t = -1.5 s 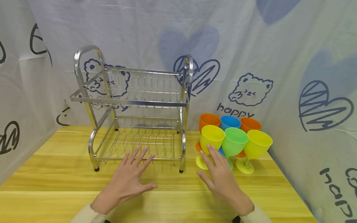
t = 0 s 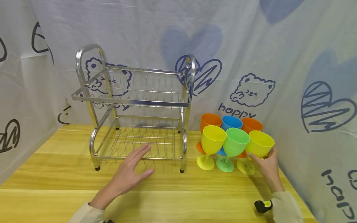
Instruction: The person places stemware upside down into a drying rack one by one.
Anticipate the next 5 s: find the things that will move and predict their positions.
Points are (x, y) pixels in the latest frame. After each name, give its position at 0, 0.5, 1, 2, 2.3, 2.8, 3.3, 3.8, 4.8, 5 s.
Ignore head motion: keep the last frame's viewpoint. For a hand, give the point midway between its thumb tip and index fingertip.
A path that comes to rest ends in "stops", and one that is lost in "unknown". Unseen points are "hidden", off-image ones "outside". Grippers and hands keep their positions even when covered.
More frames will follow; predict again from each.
yellow plastic goblet: (257, 149) (264, 148) (264, 149) (221, 147) (208, 149) (192, 158) (190, 160) (191, 154) (193, 148) (193, 148)
left hand: (153, 154) (148, 153) (152, 150) (168, 148) (173, 147) (178, 152) (179, 157) (174, 151) (169, 145) (169, 145)
right hand: (254, 145) (260, 147) (258, 147) (221, 148) (209, 151) (190, 157) (188, 159) (191, 159) (198, 142) (197, 143)

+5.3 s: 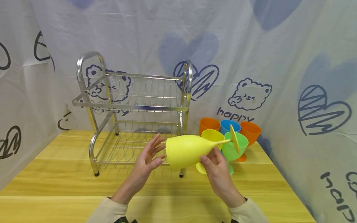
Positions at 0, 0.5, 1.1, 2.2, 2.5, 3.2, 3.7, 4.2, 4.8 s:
yellow plastic goblet: (195, 151) (207, 145) (214, 128) (157, 76) (141, 67) (112, 72) (111, 81) (110, 86) (113, 88)
left hand: (161, 143) (111, 112) (88, 88) (91, 90) stops
right hand: (199, 146) (210, 140) (217, 123) (161, 73) (144, 64) (115, 70) (113, 76) (113, 81) (115, 84)

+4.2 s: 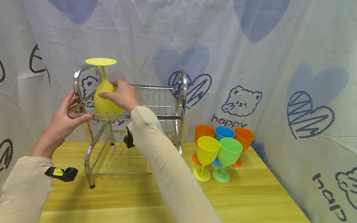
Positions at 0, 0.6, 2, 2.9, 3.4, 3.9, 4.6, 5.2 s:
left hand: (87, 102) (87, 102) (86, 109) (91, 132) (111, 143) (127, 153) (139, 158) (147, 158)
right hand: (109, 91) (111, 93) (170, 88) (222, 121) (231, 134) (235, 144) (228, 152) (232, 154)

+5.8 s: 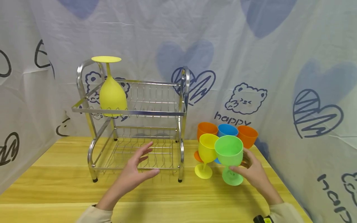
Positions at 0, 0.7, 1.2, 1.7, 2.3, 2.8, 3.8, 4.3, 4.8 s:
green plastic goblet: (230, 156) (213, 162) (204, 168) (202, 172) (199, 164) (197, 155) (206, 155) (208, 151) (213, 137)
left hand: (157, 153) (185, 159) (194, 163) (195, 166) (181, 156) (176, 152) (170, 145) (112, 108) (86, 95)
right hand: (229, 153) (213, 160) (204, 167) (201, 169) (206, 169) (208, 158) (206, 152) (209, 150) (213, 136)

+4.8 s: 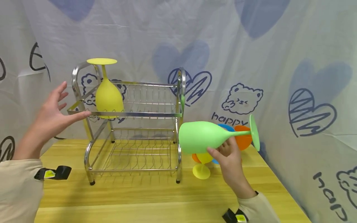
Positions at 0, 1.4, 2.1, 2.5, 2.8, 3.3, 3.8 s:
green plastic goblet: (209, 137) (162, 84) (139, 88) (136, 94) stops
right hand: (210, 136) (164, 85) (141, 87) (139, 92) (138, 94) (136, 103) (143, 79)

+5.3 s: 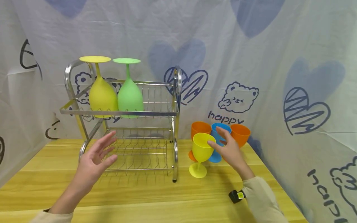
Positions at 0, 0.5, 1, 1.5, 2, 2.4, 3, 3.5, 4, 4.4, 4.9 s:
yellow plastic goblet: (202, 151) (202, 151) (203, 151) (204, 152) (200, 154) (190, 158) (182, 169) (182, 169) (179, 154) (178, 151) (183, 152)
left hand: (118, 142) (133, 150) (140, 153) (145, 153) (157, 155) (171, 159) (179, 163) (177, 162) (162, 150) (161, 148) (165, 149)
right hand: (209, 133) (207, 143) (201, 147) (203, 148) (199, 151) (190, 157) (181, 167) (181, 167) (188, 159) (190, 151) (187, 146)

